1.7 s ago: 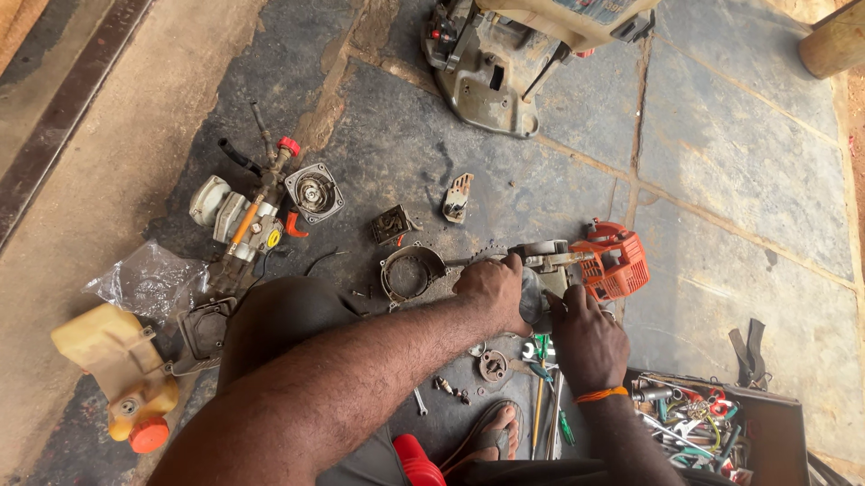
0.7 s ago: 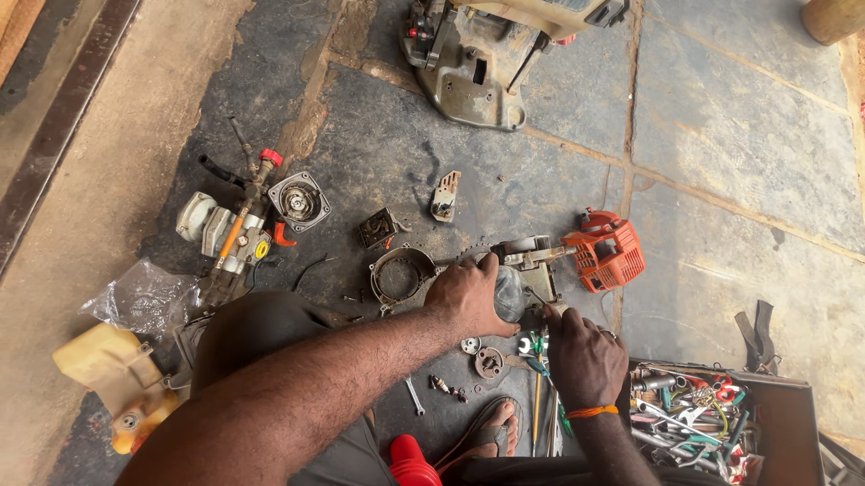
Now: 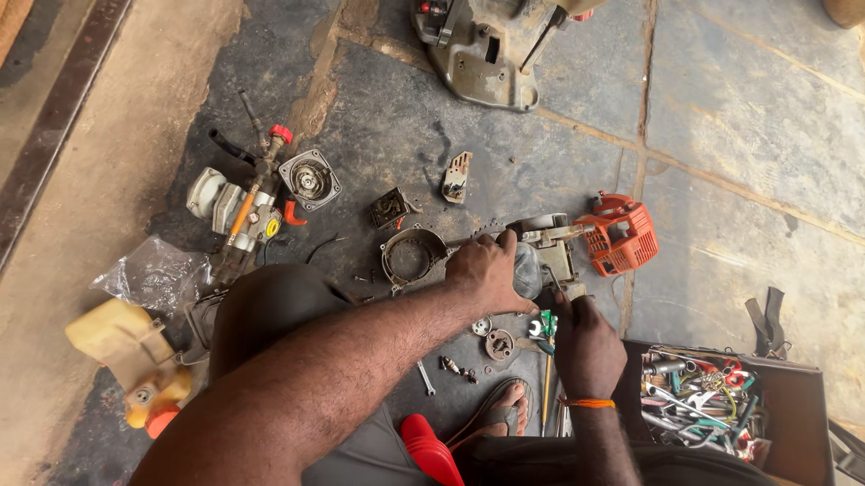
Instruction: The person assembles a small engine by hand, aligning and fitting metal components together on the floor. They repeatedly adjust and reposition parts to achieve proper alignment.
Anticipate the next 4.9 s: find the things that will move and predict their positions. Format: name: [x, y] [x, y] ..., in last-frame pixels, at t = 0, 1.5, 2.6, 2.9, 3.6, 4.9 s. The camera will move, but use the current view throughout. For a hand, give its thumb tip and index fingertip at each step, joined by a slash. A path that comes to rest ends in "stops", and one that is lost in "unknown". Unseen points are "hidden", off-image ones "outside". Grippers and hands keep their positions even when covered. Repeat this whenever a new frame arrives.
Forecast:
L-shaped hex key: [553, 278] hidden [412, 376] [412, 376] [412, 376] hidden
left hand: [532, 315]/[496, 235] [488, 192]/[479, 187] [561, 231]/[504, 212] [559, 239]/[504, 232] [511, 296]/[483, 262] [538, 283]/[518, 241]
right hand: [560, 298]/[569, 317] [528, 350]/[518, 364] [441, 366]/[444, 358] [584, 362]/[567, 345] [582, 334]/[590, 314] [412, 395]/[413, 392]

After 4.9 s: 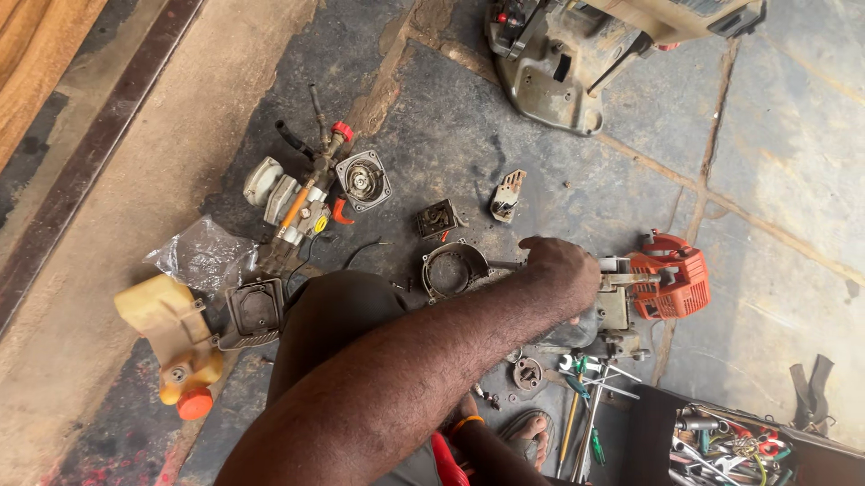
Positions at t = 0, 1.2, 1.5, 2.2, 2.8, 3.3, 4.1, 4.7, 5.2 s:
L-shaped hex key: hidden [601, 313] [598, 312] [604, 314] [602, 316] [600, 317] [593, 315] [607, 320] [612, 334]
left hand: [577, 318]/[561, 269] [564, 343]/[556, 256] [565, 346]/[556, 262] [580, 354]/[572, 249] [573, 356]/[571, 257] [572, 356]/[574, 260] [576, 352]/[573, 257] [572, 365]/[578, 261] [576, 311]/[576, 301]
right hand: [425, 401]/[425, 398] [606, 318]/[600, 308] [610, 314]/[604, 303] [605, 320]/[614, 315] [604, 317]/[624, 323] [601, 320]/[620, 328] [587, 324]/[607, 340] [615, 339]/[619, 322] [624, 346]/[627, 338]

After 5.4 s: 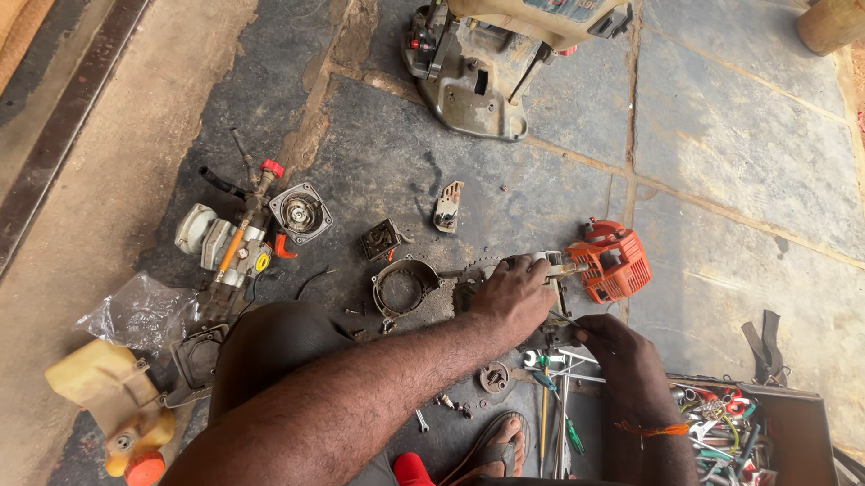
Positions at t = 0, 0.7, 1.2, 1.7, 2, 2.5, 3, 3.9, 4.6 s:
small grey engine block: [534, 302] [538, 301] [536, 303] [528, 307] [525, 308] [526, 304] [516, 298] [511, 298] [565, 276]
L-shaped hex key: [565, 324] [572, 309] [574, 309] [510, 349] [472, 372] [408, 412] stops
left hand: [531, 305]/[527, 298] [538, 302]/[530, 302] [550, 295]/[550, 296] [577, 295]/[567, 287] [571, 255]/[560, 240] [553, 290]/[510, 259] [523, 275]/[480, 278] [497, 252]/[479, 273] [536, 224]/[507, 272]
right hand: [581, 333]/[580, 326] [590, 314]/[585, 310] [593, 314]/[588, 309] [563, 367]/[549, 372] [444, 442]/[445, 423] [472, 403]/[477, 387] [551, 368]/[597, 303] [507, 345]/[571, 304] [571, 324]/[599, 291]

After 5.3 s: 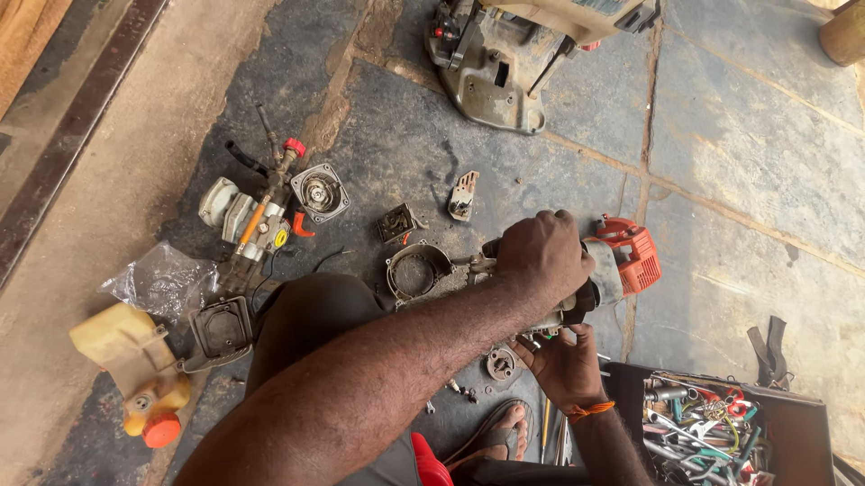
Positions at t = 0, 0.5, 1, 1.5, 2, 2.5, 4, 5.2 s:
small grey engine block: [568, 281] [572, 286] [555, 303] [566, 306] [565, 304] [563, 301] [562, 297] [569, 336]
left hand: [587, 261]/[550, 236] [592, 273]/[569, 246] [591, 308]/[570, 259] [591, 307]/[564, 261] [579, 313]/[567, 265] [578, 314]/[571, 261] [586, 329]/[583, 289] [583, 400]/[562, 286]
right hand: [572, 319]/[546, 322] [586, 322]/[549, 316] [578, 336]/[554, 320] [643, 327]/[629, 309] [604, 315]/[620, 283] [552, 330]/[637, 289] [531, 322]/[632, 297] [699, 310]/[628, 297]

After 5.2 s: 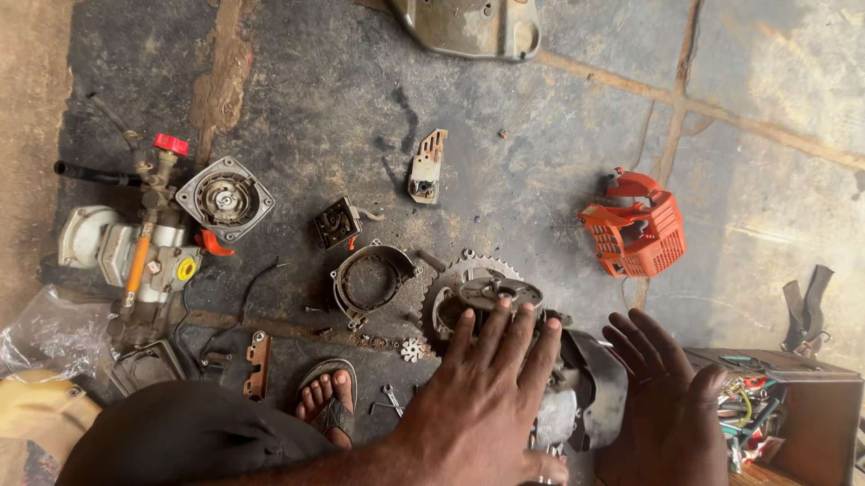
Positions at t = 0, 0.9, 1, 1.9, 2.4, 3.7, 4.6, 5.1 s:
small grey engine block: [547, 392] [555, 376] [551, 379] [547, 357] [547, 372] [534, 331] [541, 362] [556, 356]
left hand: [560, 476]/[542, 320] [597, 304]/[552, 283] [601, 301]/[561, 285] [612, 289]/[554, 291] [612, 281]/[541, 252] [549, 253]/[547, 175] [555, 359]/[549, 247] [601, 339]/[585, 242]
right hand: [725, 361]/[634, 307] [638, 272]/[558, 255] [615, 263]/[558, 249] [612, 252]/[580, 240] [623, 241]/[585, 225] [627, 248]/[584, 222] [608, 281]/[586, 246] [633, 302]/[631, 258]

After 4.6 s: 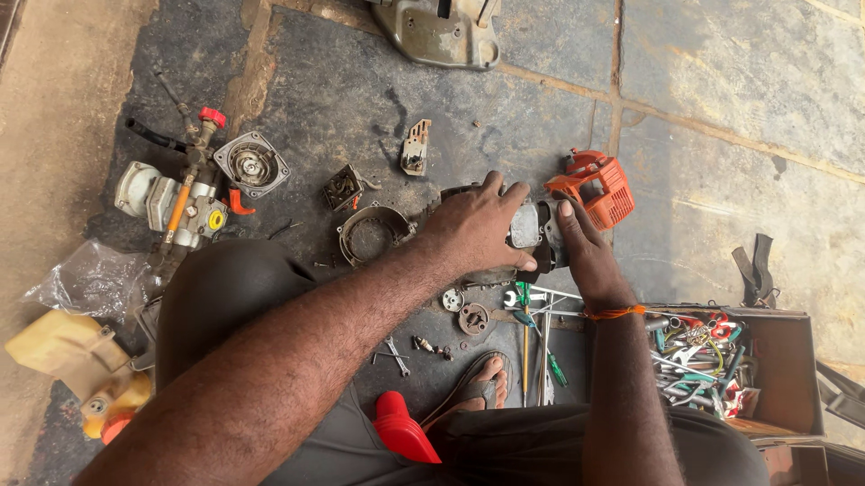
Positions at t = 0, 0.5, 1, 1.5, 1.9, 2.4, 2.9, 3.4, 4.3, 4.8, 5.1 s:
left hand: [533, 272]/[519, 184] [566, 246]/[546, 175] [522, 277]/[526, 178] [510, 262]/[511, 215] [518, 262]/[528, 214] [556, 270]/[533, 193] [582, 194]/[533, 164] [550, 147]/[495, 131] [569, 185]/[572, 128] [579, 191]/[590, 123] [564, 192]/[561, 116]
right hand: [569, 207]/[551, 192] [589, 216]/[587, 197] [572, 227]/[580, 201] [584, 217]/[553, 212] [591, 227]/[560, 219] [630, 219]/[571, 218] [525, 288]/[534, 275] [493, 298]/[501, 291] [488, 315]/[485, 302] [403, 334]/[396, 309] [400, 308]/[387, 303]

